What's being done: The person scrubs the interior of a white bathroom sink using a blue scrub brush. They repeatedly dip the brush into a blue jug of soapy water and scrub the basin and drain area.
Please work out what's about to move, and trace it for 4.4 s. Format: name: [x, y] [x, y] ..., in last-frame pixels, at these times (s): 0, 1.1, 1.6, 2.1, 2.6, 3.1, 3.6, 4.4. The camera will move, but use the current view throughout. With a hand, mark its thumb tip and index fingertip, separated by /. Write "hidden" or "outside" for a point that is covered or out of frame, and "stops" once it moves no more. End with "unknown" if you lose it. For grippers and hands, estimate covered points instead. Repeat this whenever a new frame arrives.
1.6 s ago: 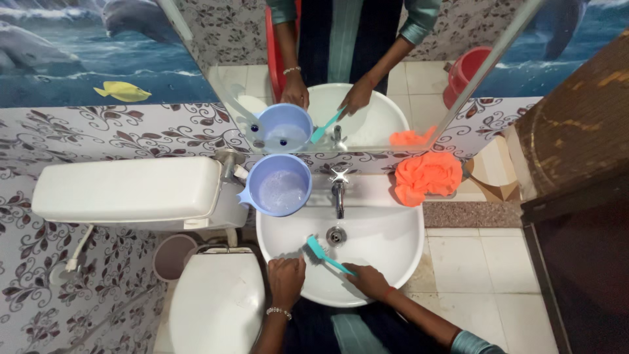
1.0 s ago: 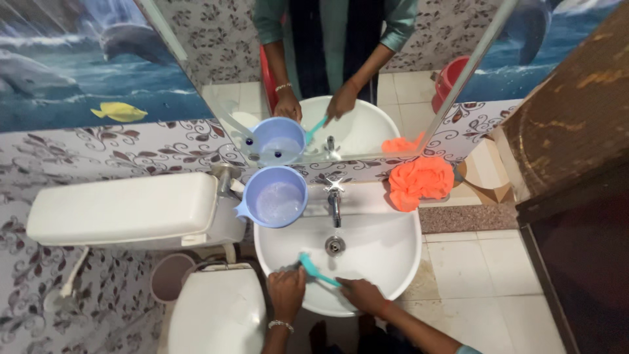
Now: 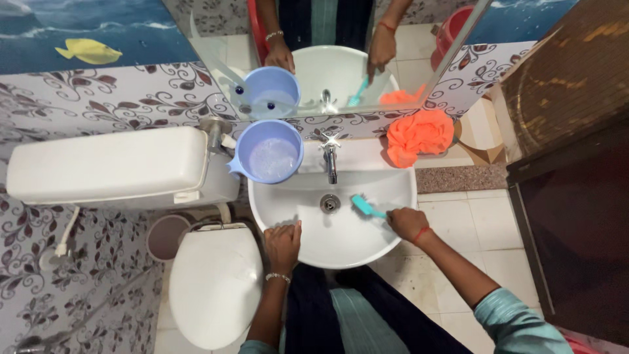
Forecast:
teal scrub brush: [374, 210] [304, 225] [357, 216] [364, 216] [314, 231] [360, 226] [370, 217] [373, 215]
right hand: [388, 219]/[392, 223] [322, 244]/[322, 235] [371, 227]/[374, 229] [379, 224]/[382, 226] [331, 247]/[332, 239] [376, 237]/[378, 239] [383, 230]/[385, 232] [389, 231]/[391, 231]

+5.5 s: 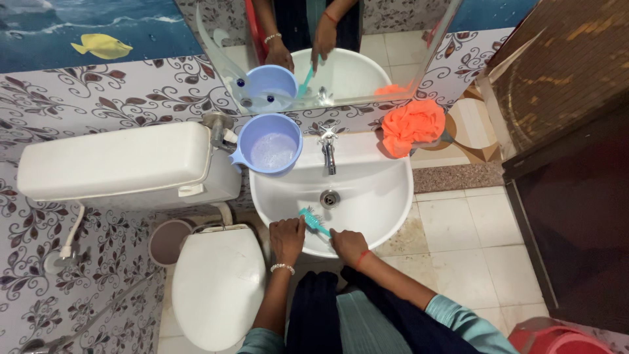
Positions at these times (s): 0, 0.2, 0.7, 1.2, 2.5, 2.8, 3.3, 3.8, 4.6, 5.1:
teal scrub brush: [318, 227] [353, 215] [313, 223] [348, 216] [365, 207] [315, 222] [346, 213] [366, 206] [364, 211] [328, 222]
right hand: [335, 241]/[335, 235] [368, 225]/[371, 226] [332, 238]/[332, 231] [364, 224]/[366, 224] [380, 216]/[383, 217] [331, 237]/[331, 229] [360, 222]/[363, 224] [379, 216]/[384, 218] [381, 225]/[384, 224] [344, 233]/[345, 231]

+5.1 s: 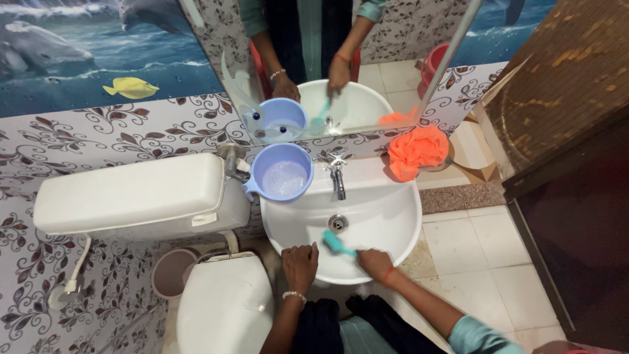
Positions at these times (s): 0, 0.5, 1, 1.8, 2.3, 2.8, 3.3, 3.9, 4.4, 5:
teal scrub brush: [341, 248] [324, 251] [377, 236] [374, 238] [337, 250] [333, 251] [373, 237] [364, 241] [320, 251] [330, 251]
right hand: [357, 259]/[358, 256] [339, 267]/[339, 258] [392, 250]/[395, 251] [388, 252]/[392, 254] [352, 260]/[352, 258] [347, 263]/[349, 260] [390, 250]/[393, 252] [382, 256]/[383, 253] [335, 268]/[336, 258] [345, 265]/[347, 263]

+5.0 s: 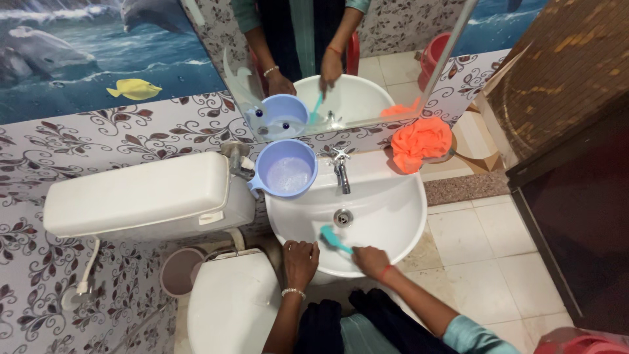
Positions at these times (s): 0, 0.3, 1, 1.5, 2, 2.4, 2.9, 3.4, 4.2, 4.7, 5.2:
teal scrub brush: [338, 244] [337, 246] [334, 245] [338, 244] [383, 227] [326, 246] [362, 236] [378, 224] [381, 218] [324, 241] [363, 227]
right hand: [354, 257]/[355, 255] [356, 257]/[357, 253] [351, 258]/[352, 254] [353, 258]/[352, 252] [400, 239]/[403, 241] [342, 261]/[343, 254] [379, 246]/[382, 247] [395, 237]/[396, 236] [396, 231]/[398, 230] [340, 257]/[341, 252] [376, 241]/[377, 241]

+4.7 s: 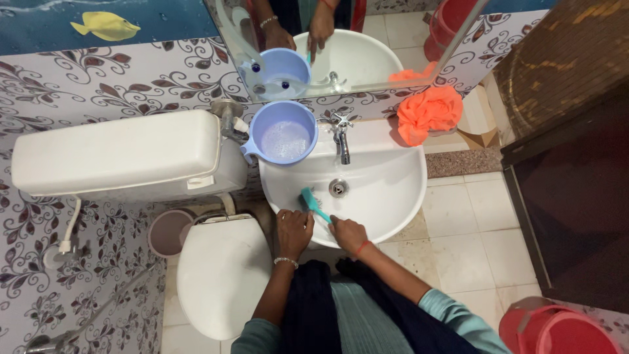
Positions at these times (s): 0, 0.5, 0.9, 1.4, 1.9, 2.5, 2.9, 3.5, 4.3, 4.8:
teal scrub brush: [317, 209] [359, 198] [347, 202] [329, 207] [380, 186] [373, 188] [306, 206] [345, 201] [322, 206] [364, 198]
right hand: [334, 227]/[335, 221] [372, 212]/[373, 212] [358, 214]/[361, 214] [342, 220]/[346, 224] [391, 199]/[394, 201] [383, 203]/[387, 205] [323, 222]/[324, 216] [354, 210]/[358, 210] [337, 218]/[339, 214] [374, 210]/[378, 212]

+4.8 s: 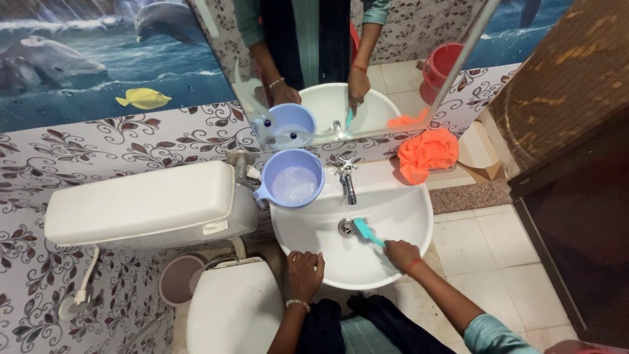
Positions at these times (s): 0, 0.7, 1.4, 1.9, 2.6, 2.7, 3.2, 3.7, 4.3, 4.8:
teal scrub brush: [371, 237] [377, 237] [381, 235] [353, 249] [347, 250] [374, 236] [324, 251] [339, 252] [366, 241] [367, 243]
right hand: [383, 249]/[387, 251] [391, 250]/[394, 252] [394, 249]/[397, 251] [367, 261]/[369, 258] [362, 260]/[364, 258] [394, 256]/[389, 241] [342, 270]/[341, 258] [354, 261]/[356, 259] [383, 258]/[382, 253] [384, 257]/[384, 254]

